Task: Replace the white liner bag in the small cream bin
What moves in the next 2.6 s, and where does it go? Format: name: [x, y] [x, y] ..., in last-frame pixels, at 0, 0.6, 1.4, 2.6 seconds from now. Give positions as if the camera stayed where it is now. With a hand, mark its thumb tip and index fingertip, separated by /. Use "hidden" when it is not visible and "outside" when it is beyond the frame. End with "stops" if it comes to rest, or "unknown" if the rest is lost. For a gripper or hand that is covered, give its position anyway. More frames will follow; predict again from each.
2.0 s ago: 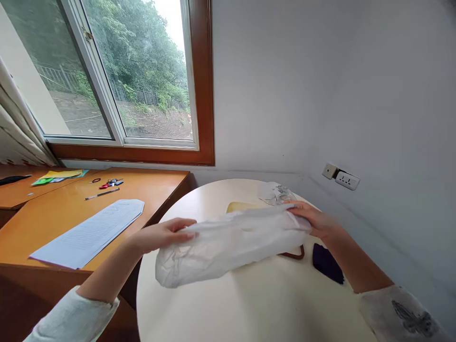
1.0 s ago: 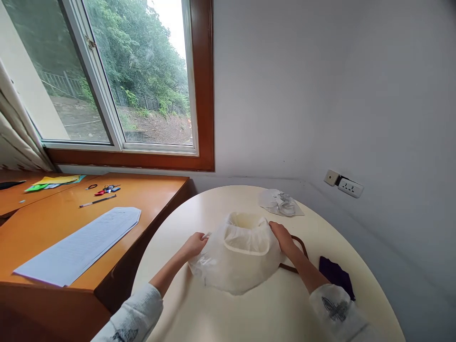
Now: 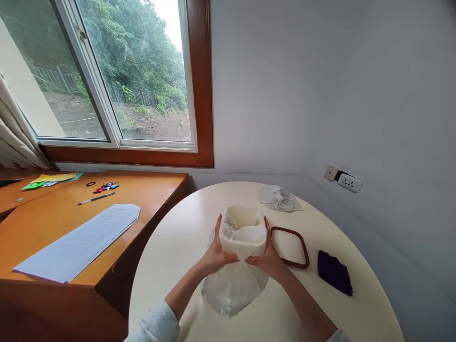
white plastic liner bag: [239, 261] [236, 264] [238, 268] [235, 272]
left hand: [242, 259]/[218, 215] [226, 262]/[217, 216] [235, 254]/[238, 251] [230, 216]/[228, 213]
right hand: [245, 259]/[266, 219] [256, 262]/[271, 219] [262, 253]/[258, 250] [268, 266]/[261, 264]

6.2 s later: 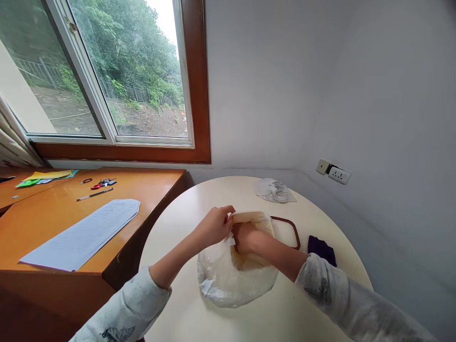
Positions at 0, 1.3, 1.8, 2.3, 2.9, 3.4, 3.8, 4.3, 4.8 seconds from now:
white plastic liner bag: [235, 268] [236, 270] [236, 270] [237, 271] [236, 269] [238, 263] [238, 251] [233, 248] [231, 244]
brown bin rim ring: [284, 234] [284, 234] [284, 234] [284, 234] [284, 234] [284, 234] [284, 234] [282, 231] [276, 196]
left hand: [232, 218]/[237, 220] [231, 219]/[234, 222] [232, 219]/[235, 222] [232, 221]/[236, 223] [232, 220]/[235, 221] [228, 213]/[229, 215] [225, 207]/[226, 210] [226, 202]/[219, 210] [218, 192]/[219, 202]

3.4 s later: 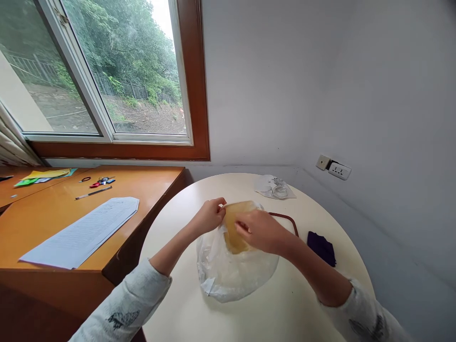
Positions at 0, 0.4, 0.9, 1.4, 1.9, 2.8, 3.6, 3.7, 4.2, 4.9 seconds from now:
white plastic liner bag: [235, 260] [236, 248] [231, 245] [227, 240] stops
brown bin rim ring: [283, 227] [283, 227] [280, 226] [272, 190] [235, 174] [229, 185] [228, 195] [228, 196] stops
left hand: [225, 210]/[227, 212] [223, 204]/[224, 207] [224, 199]/[217, 207] [216, 189]/[217, 200] [211, 190]/[211, 179] [221, 216]/[218, 208] [218, 224]/[216, 214] [217, 225]/[216, 215] [214, 231]/[217, 217] [217, 231]/[217, 218]
right hand: [241, 225]/[244, 234] [283, 225]/[279, 229] [280, 241]/[278, 244] [281, 205]/[279, 206] [251, 203]/[245, 204] [239, 216]/[235, 215] [252, 213]/[246, 200] [251, 215]/[245, 201] stops

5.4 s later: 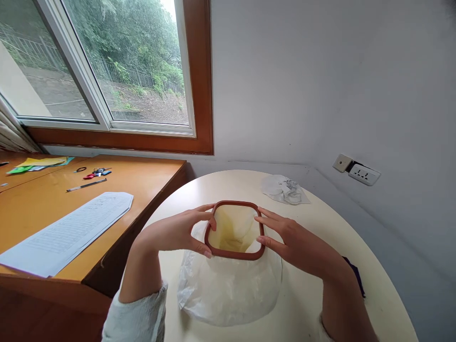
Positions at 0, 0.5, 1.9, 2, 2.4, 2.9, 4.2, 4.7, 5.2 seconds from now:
white plastic liner bag: [231, 275] [231, 275] [231, 275] [231, 275] [231, 275] [231, 275] [230, 273] [238, 263] [259, 251]
small cream bin: [235, 254] [235, 254] [235, 254] [235, 254] [235, 254] [235, 254] [235, 253] [246, 241] [269, 232]
brown bin rim ring: [235, 230] [235, 230] [233, 231] [233, 231] [233, 232] [233, 232] [237, 229] [247, 220] [270, 213]
left hand: [215, 257]/[217, 234] [212, 255]/[222, 217] [217, 256]/[231, 204] [217, 257]/[232, 204] [213, 256]/[224, 206] [215, 256]/[226, 207] [222, 253]/[232, 206] [237, 238]/[234, 202] [230, 237]/[229, 206]
right hand: [261, 239]/[254, 216] [260, 239]/[253, 218] [252, 255]/[252, 208] [251, 254]/[251, 209] [249, 257]/[251, 210] [249, 258]/[250, 211] [253, 252]/[250, 215] [245, 242]/[238, 245] unknown

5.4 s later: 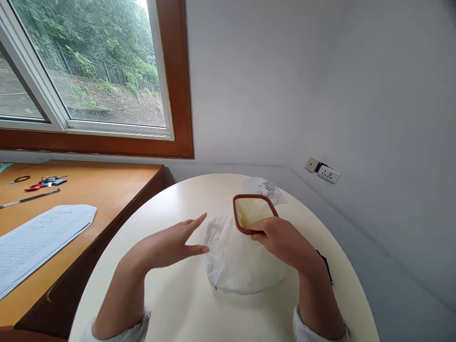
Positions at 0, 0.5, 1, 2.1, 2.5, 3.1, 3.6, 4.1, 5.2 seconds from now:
white plastic liner bag: [244, 252] [270, 233] [275, 232] [285, 225] [292, 228] stops
small cream bin: [254, 234] [286, 223] [292, 221] [303, 218] stops
brown bin rim ring: [256, 215] [287, 202] [295, 200] [302, 198] stops
left hand: [204, 247]/[205, 213] [204, 246]/[205, 215] [204, 246]/[205, 219] [194, 238]/[193, 241] [199, 230]/[197, 236] [207, 261]/[209, 263] [220, 271]/[220, 241] [221, 272]/[222, 243] unknown
right hand: [258, 233]/[255, 243] [282, 214]/[275, 215] [286, 210]/[277, 202] [290, 202]/[284, 189] [273, 197]/[268, 189] [240, 248]/[239, 252] [232, 267]/[230, 243] stops

